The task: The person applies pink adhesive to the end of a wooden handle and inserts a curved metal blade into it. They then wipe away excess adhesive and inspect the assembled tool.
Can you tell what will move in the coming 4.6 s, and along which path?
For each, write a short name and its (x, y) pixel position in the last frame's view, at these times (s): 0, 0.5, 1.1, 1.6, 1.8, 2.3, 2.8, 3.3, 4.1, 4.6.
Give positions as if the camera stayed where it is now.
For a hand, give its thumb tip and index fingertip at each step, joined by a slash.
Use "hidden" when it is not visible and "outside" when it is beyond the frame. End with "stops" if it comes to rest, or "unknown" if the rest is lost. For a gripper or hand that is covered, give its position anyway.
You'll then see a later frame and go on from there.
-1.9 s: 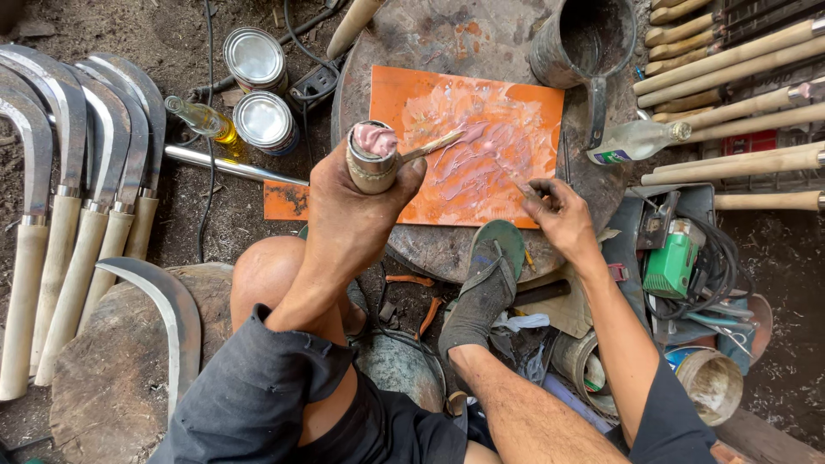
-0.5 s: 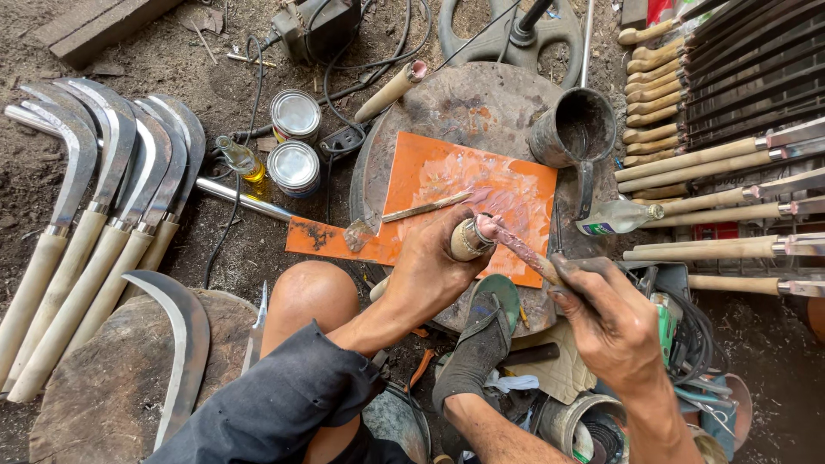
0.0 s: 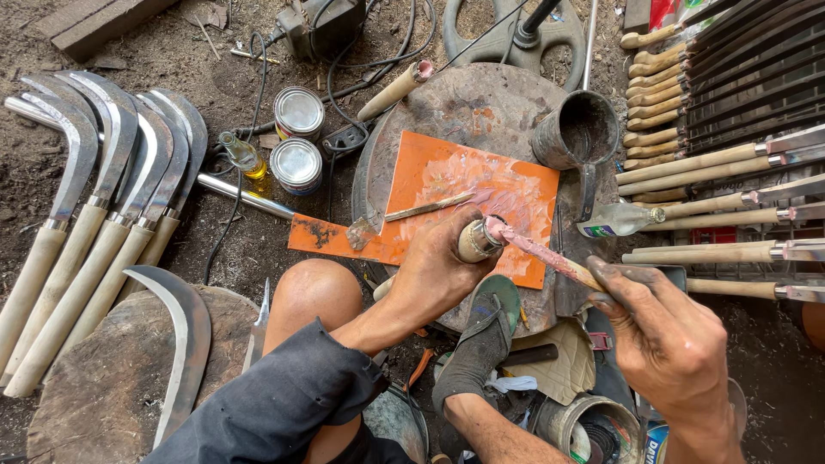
wooden handle with metal collar: (474, 242) (481, 249) (478, 244) (471, 241) (461, 247) (441, 249) (450, 242) (442, 230) (445, 234) (349, 117)
wooden applicator stick: (565, 267) (560, 258) (570, 270) (550, 237) (515, 252) stops
left hand: (501, 252)/(490, 230) (507, 269)/(500, 246) (504, 264)/(497, 232) (498, 254)/(490, 210) (493, 259)/(488, 222) (483, 259)/(465, 245) (489, 245)/(469, 234) (475, 226)/(453, 210) (475, 237)/(458, 212) (395, 106)/(371, 93)
right hand: (597, 290)/(600, 257) (583, 283)/(582, 260) (584, 289)/(590, 265) (560, 259)/(562, 243) (519, 264)/(527, 252) (589, 192)/(598, 180) (563, 153)/(568, 152) (482, 297)/(485, 215) (458, 304)/(491, 238) (465, 290)/(465, 259)

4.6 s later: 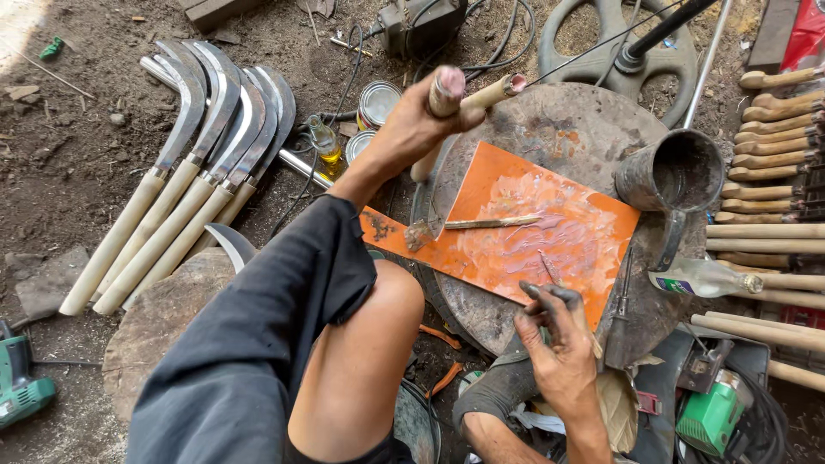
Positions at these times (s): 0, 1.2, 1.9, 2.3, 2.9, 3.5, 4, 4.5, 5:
wooden handle with metal collar: (437, 119) (442, 142) stops
wooden handle with metal collar: (487, 97) (487, 97) (487, 97) (510, 96) (396, 77) outside (254, 434) (183, 424) (391, 156)
left hand: (486, 114)/(464, 97) (464, 156)/(460, 125) (401, 118)/(426, 96) (504, 119)/(533, 81) (427, 101)/(419, 49) (236, 386)/(226, 365) (313, 372)/(302, 350) (244, 390)/(230, 373) (441, 172)/(422, 131)
right hand: (519, 317)/(526, 285) (507, 327)/(512, 299) (512, 329)/(518, 303) (517, 330)/(520, 305) (508, 333)/(513, 304) (494, 343)/(491, 317) (496, 349)/(497, 327) (516, 344)/(517, 321) (530, 351)/(535, 330)

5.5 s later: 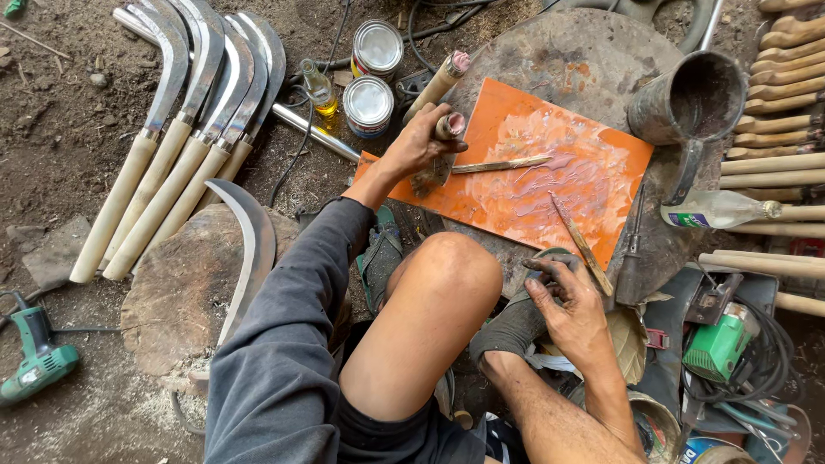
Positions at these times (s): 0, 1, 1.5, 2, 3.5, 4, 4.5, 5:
wooden applicator stick: (581, 244) (581, 244) (588, 242) (591, 249) (558, 250) (556, 237) (561, 250) (559, 262)
curved metal blade: (298, 316) (298, 316) (293, 286) (270, 215) (446, 317) stops
left hand: (466, 149)/(457, 112) (273, 290)/(256, 267) (317, 303)/(291, 283) (363, 312)/(368, 214) (497, 248)/(499, 257) (499, 247)/(500, 250) (500, 248)/(502, 256) (499, 246)/(499, 261)
right hand: (529, 285)/(533, 265) (527, 281)/(531, 260) (585, 262)/(605, 250) (595, 269)/(605, 256) (564, 275)/(567, 261) (565, 260)/(568, 251) (566, 277)/(567, 268) (565, 286)/(570, 277)

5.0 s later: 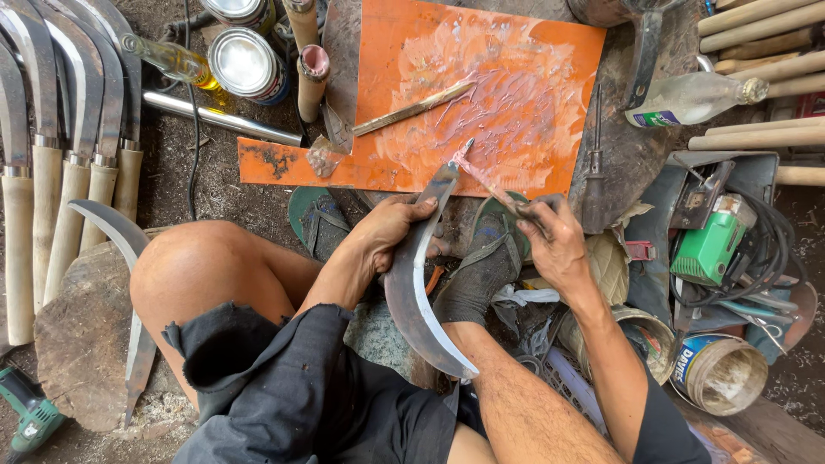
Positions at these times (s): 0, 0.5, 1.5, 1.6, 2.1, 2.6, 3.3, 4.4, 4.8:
wooden applicator stick: (503, 197) (508, 170) (517, 160) (503, 163) (528, 121) (516, 144) (502, 175) (509, 157) (531, 154)
curved metal blade: (406, 284) (404, 284) (403, 245) (397, 242) (399, 231) (403, 217) (386, 250) (371, 208) (371, 208)
left hand: (430, 197)/(438, 212) (430, 199)/(441, 207) (425, 195)/(422, 194) (421, 190)/(418, 191) (422, 196)/(411, 194) (429, 198)/(408, 193) (451, 202)/(428, 188) (458, 167)/(425, 150) (450, 170)/(419, 140)
right hand: (520, 219)/(523, 207) (526, 197)/(525, 183) (525, 180)/(529, 175) (517, 187)/(521, 180) (540, 144)/(542, 137) (526, 161)/(529, 154) (512, 199)/(518, 188) (518, 175)/(505, 156) (538, 170)/(534, 154)

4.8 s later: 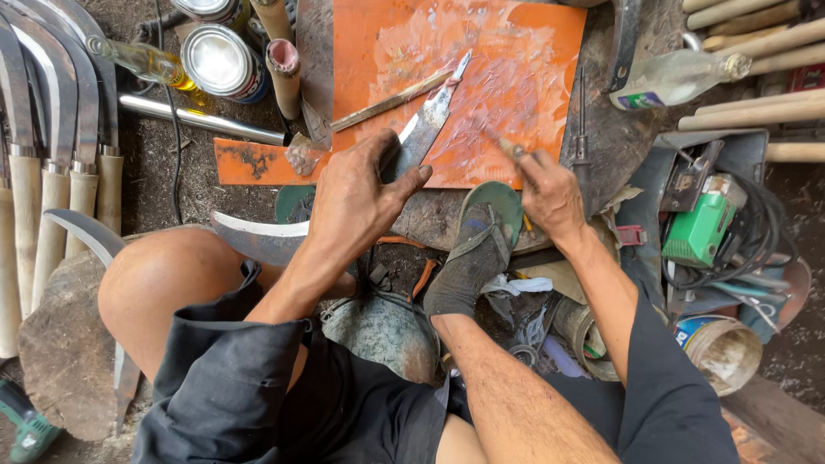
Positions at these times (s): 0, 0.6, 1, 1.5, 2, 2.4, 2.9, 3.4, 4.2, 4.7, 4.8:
wooden applicator stick: (513, 151) (502, 153) (496, 176) (499, 178) (519, 167) (522, 161) (546, 151) (523, 160) (522, 177) (588, 132) (578, 149)
curved metal blade: (351, 209) (355, 234) (351, 234) (353, 235) (353, 240) (352, 242) (410, 225) (409, 233) (407, 233) (369, 240) (352, 236)
left hand: (428, 168)/(397, 140) (431, 200)/(407, 189) (431, 199)/(408, 184) (436, 197)/(412, 173) (441, 201)/(416, 178) (443, 202)/(421, 173) (447, 172)/(452, 188) (457, 182)/(458, 191) (455, 177)/(455, 195) (462, 202)/(433, 171) (451, 196)/(428, 169)
right hand: (520, 166)/(516, 151) (511, 173)/(513, 155) (504, 194)/(507, 177) (507, 198)/(513, 183) (518, 186)/(526, 174) (539, 183)/(537, 173) (541, 182)/(556, 169) (533, 188)/(539, 178) (530, 212)/(538, 203) (588, 169)/(604, 158) (580, 183)/(596, 172)

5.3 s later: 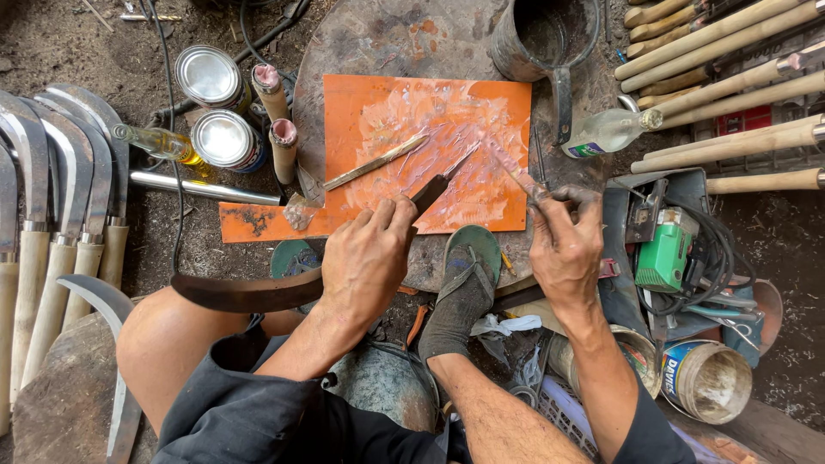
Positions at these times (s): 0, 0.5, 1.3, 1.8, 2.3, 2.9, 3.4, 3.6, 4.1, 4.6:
wooden handle with metal collar: (285, 151) (285, 151) (285, 151) (285, 151) (285, 151) (183, 98) (377, 322) (394, 306) (392, 272) (396, 265)
wooden applicator stick: (523, 180) (479, 216) (493, 194) (492, 226) stops
curved metal blade: (329, 278) (332, 275) (361, 261) (386, 274) (604, 130) outside (788, 245) (709, 262) (711, 272) (726, 265)
left hand: (409, 228)/(403, 209) (395, 229)/(397, 204) (437, 225)/(411, 200) (444, 259)/(418, 202) (282, 174)/(268, 121) (210, 137)/(167, 57) (365, 271)/(380, 242) (385, 254)/(396, 229) (398, 237)/(396, 187) (381, 207)/(386, 179)
right hand: (533, 212)/(543, 199) (489, 244)/(500, 231) (500, 213)/(517, 191) (448, 258)/(411, 197) (558, 180)/(558, 166) outside/(823, 69) outside outside/(750, 187) (813, 234)/(733, 199) outside/(735, 198)

